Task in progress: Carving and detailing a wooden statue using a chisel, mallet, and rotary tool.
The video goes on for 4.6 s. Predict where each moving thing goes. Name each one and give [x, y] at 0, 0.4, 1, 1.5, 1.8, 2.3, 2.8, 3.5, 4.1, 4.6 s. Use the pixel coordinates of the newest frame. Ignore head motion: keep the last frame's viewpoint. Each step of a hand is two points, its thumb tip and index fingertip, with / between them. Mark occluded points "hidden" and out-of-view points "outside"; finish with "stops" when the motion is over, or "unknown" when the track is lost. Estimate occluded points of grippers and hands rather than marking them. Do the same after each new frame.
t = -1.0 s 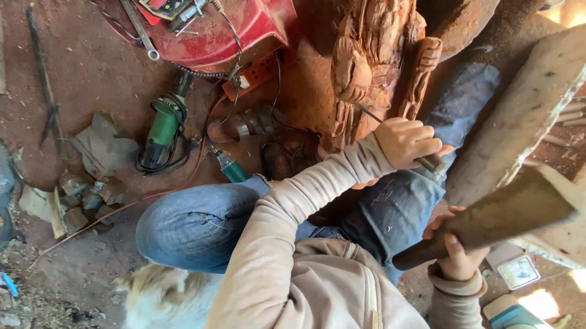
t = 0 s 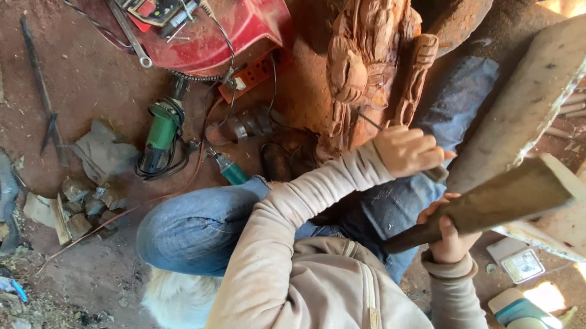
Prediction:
wooden mallet: [490, 203] [499, 241] [491, 206] [453, 190] [453, 192] [492, 224] [451, 190] [420, 205] [349, 239] [337, 231]
wood-handled chisel: [401, 144] [397, 138] [398, 132] [392, 126] [403, 143] [395, 138] [386, 130] [368, 184] [343, 144] [347, 139]
left hand: [444, 151]/[429, 153] [443, 149]/[427, 148] [440, 141]/[431, 140] [436, 134]/[429, 133] [436, 139]/[422, 138] [440, 153]/[423, 151] [429, 143]/[413, 141] [389, 198]/[389, 195] [362, 181]/[341, 178] [361, 158]/[345, 164]
right hand: [446, 221]/[448, 197] [447, 236]/[450, 216] [445, 220]/[446, 202] [425, 210]/[423, 208] [421, 210]/[422, 196] [444, 234]/[445, 206] [418, 209]/[417, 204] [395, 225]/[398, 231] [360, 262]/[362, 225] [354, 252]/[366, 211]

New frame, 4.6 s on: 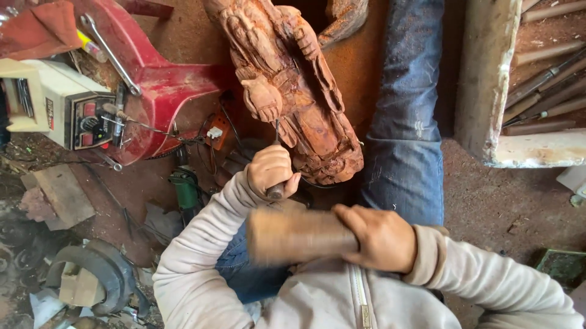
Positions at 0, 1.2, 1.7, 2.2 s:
wooden mallet: [316, 236] [312, 232] [380, 193] [436, 169]
wood-handled chisel: [276, 159] [273, 159] [323, 177] [322, 133]
left hand: [297, 169]/[283, 181] [297, 176]/[284, 181] [347, 210]/[356, 202] [365, 140]/[360, 132]
right hand: [343, 249]/[336, 208] [338, 253]/[331, 211] [374, 231]/[379, 195] [405, 201]/[406, 186]

